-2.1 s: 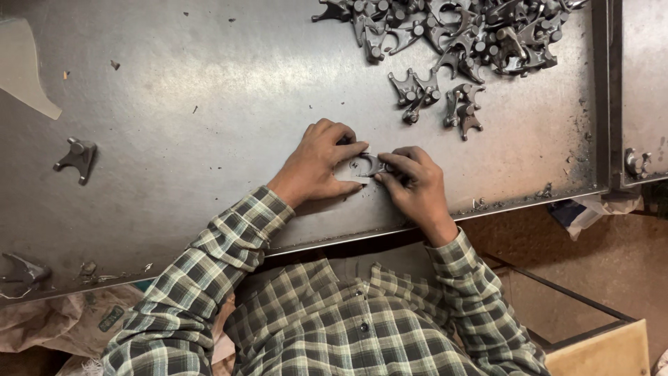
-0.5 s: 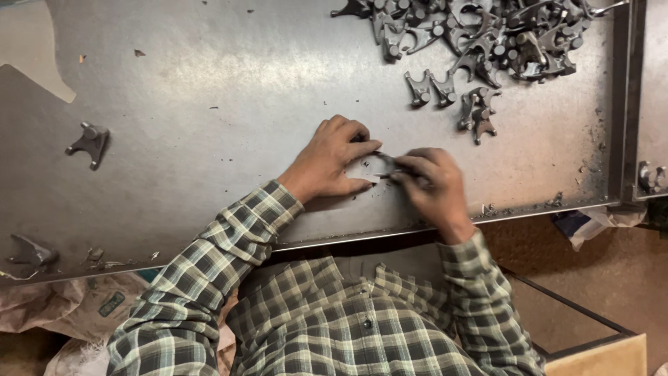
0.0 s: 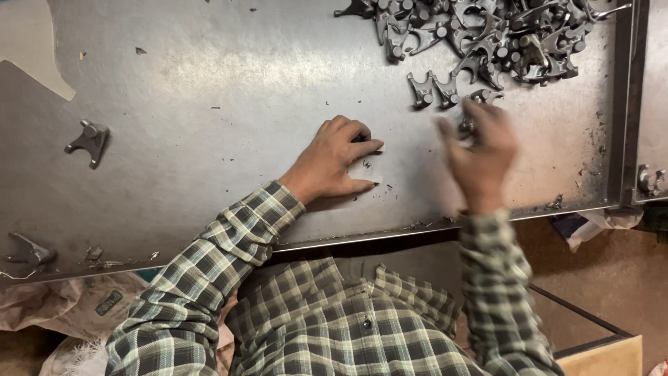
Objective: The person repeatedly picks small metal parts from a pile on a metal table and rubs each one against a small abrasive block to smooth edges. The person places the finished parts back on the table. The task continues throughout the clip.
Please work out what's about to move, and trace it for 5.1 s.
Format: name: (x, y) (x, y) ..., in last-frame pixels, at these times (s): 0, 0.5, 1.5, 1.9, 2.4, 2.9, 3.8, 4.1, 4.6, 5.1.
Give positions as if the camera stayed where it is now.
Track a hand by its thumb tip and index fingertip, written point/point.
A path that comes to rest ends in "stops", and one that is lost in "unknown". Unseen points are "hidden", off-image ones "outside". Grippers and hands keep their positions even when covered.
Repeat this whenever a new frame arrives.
small metal fork part: (421, 92) (404, 164) (436, 165) hidden hidden hidden hidden hidden hidden hidden
small metal fork part: (446, 91) (446, 91) (446, 91) (446, 91) (446, 91) (446, 91) (419, 149) (383, 161) outside hidden
small metal fork part: (468, 112) (468, 112) (468, 112) (468, 112) (409, 164) (395, 167) hidden hidden hidden hidden
small metal fork part: (483, 127) (483, 127) (483, 127) (483, 127) (483, 127) (483, 127) (483, 127) (483, 127) (483, 127) (453, 153)
right hand: (440, 117)/(461, 101) (407, 172)/(413, 160) (427, 172)/(430, 160) (481, 133)/(507, 120) (408, 174)/(415, 158) (405, 174)/(404, 156) (419, 159)/(426, 141) (390, 170)/(391, 151) (573, 152)/(596, 133) (467, 156)/(473, 139)

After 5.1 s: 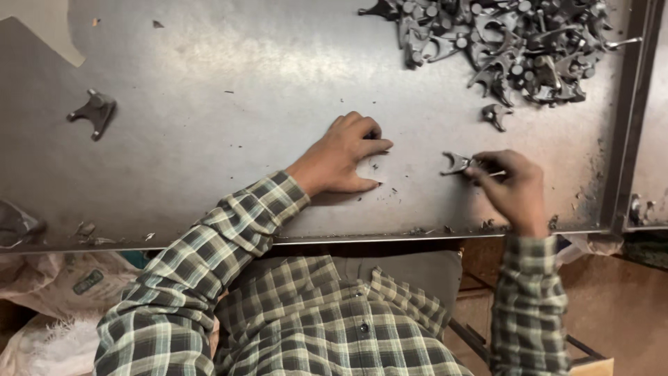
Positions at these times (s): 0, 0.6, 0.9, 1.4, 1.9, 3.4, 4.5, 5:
small metal fork part: (459, 164) (399, 164) (392, 167) hidden hidden hidden hidden hidden
small metal fork part: (495, 116) (495, 116) (495, 116) (495, 116) (456, 158) hidden hidden hidden
left hand: (374, 186)/(387, 147) (376, 181)/(389, 144) (373, 183)/(387, 146) (372, 184)/(385, 148) (369, 185)/(383, 149) (357, 187)/(372, 148) stops
right hand: (470, 169)/(477, 153) (403, 173)/(408, 154) (403, 177)/(405, 159) (490, 129)/(512, 107) (459, 166)/(471, 147) (528, 57)/(553, 30) (390, 197)/(403, 185) (453, 177)/(450, 159)

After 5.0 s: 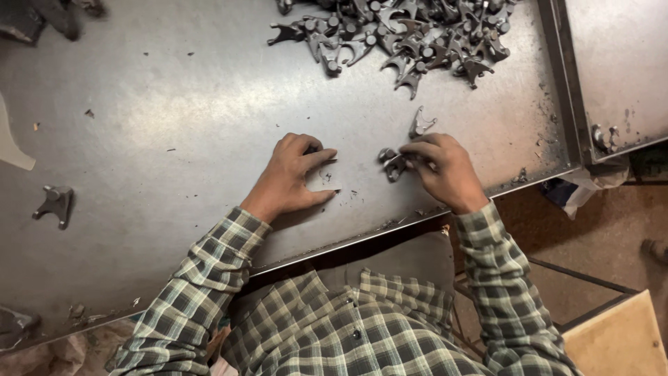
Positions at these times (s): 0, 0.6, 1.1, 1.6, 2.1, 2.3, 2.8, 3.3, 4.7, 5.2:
small metal fork part: (407, 160) (358, 171) (352, 172) (429, 186) hidden hidden hidden hidden hidden hidden
small metal fork part: (390, 163) (390, 163) (390, 163) (390, 163) (373, 160) (350, 172) (344, 174) (570, 99) hidden hidden
small metal fork part: (420, 125) (420, 125) (420, 125) (420, 125) (420, 125) (420, 125) (420, 125) (420, 125) (582, 99) hidden
small metal fork part: (410, 79) (410, 79) (410, 79) (410, 79) (410, 79) (410, 79) (410, 79) (410, 79) (410, 79) (412, 96)
right hand: (416, 160)/(408, 144) (364, 180)/(364, 159) (360, 179)/(358, 157) (430, 194)/(425, 173) (380, 167)/(379, 147) (361, 179)/(361, 160) (352, 183)/(351, 165) (520, 126)/(555, 101) (523, 130)/(578, 104) (421, 98)/(420, 73)

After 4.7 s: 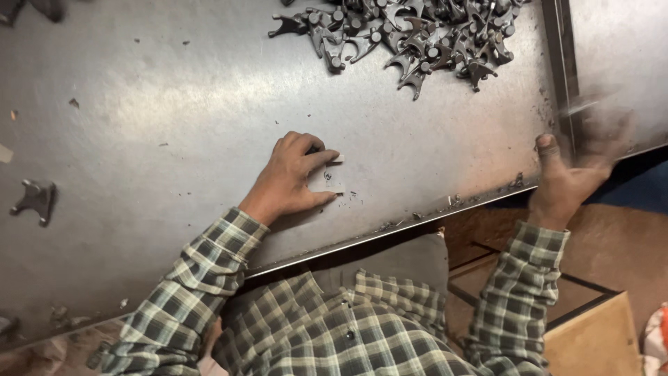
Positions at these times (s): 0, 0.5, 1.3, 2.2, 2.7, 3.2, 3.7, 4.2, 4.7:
small metal fork part: (413, 80) (413, 94) (373, 173) hidden hidden hidden hidden hidden hidden
left hand: (331, 199)/(335, 156) (331, 198)/(333, 157) (327, 196)/(331, 154) (314, 197)/(316, 157) unknown
right hand: (523, 134)/(579, 111) (421, 97)/(421, 72) (382, 181)/(381, 163) (414, 29)/outside (388, 78)/(424, 24) (331, 105)/(348, 70) (325, 125)/(334, 86) outside (404, 187)/(413, 172)

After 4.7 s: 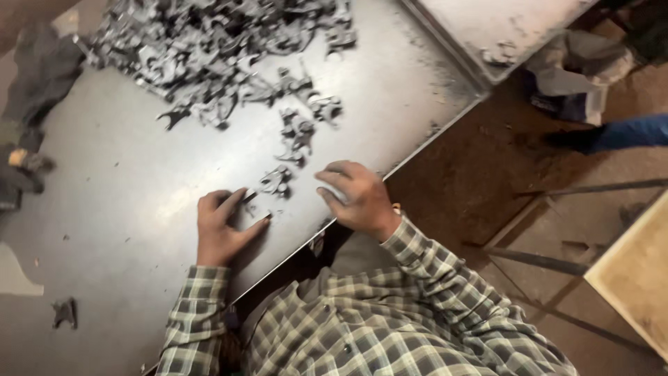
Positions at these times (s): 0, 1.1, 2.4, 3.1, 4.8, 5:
small metal fork part: (281, 178) (318, 166) (385, 128) hidden hidden hidden
small metal fork part: (273, 185) (273, 185) (273, 185) (252, 206) hidden hidden
small metal fork part: (294, 156) (294, 156) (294, 156) (294, 156) hidden (295, 181)
left hand: (263, 222)/(242, 191) (280, 227)/(262, 192) (283, 225)/(267, 191) (283, 226)/(269, 190) unknown
right hand: (320, 186)/(317, 170) (328, 162)/(311, 152) (378, 135)/(372, 123) (290, 205)/(283, 190) unknown

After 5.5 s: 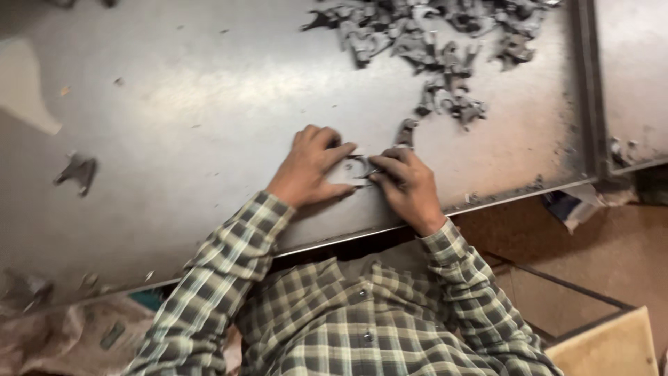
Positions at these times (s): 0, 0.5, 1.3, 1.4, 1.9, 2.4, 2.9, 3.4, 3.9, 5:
small metal fork part: (406, 133) (404, 138) (386, 163) (386, 162) (366, 175) (596, 105) hidden hidden hidden hidden
small metal fork part: (426, 101) (426, 101) (426, 101) (426, 101) (426, 101) (426, 101) (404, 145) (369, 171) outside hidden
small metal fork part: (464, 112) (464, 112) (464, 112) (464, 112) (464, 112) (464, 112) (464, 112) (464, 112) (464, 112) (370, 169)
left hand: (350, 191)/(352, 147) (345, 198)/(345, 157) (335, 193)/(338, 152) (337, 194)/(341, 152) (346, 195)/(347, 149) stops
right hand: (376, 175)/(375, 157) (424, 154)/(413, 123) (395, 177)/(400, 152) (393, 176)/(401, 152) (373, 180)/(377, 160) (537, 141)/(574, 123) (393, 152)/(405, 142) (370, 181)/(373, 162) (494, 141)/(526, 114) (375, 177)/(377, 159)

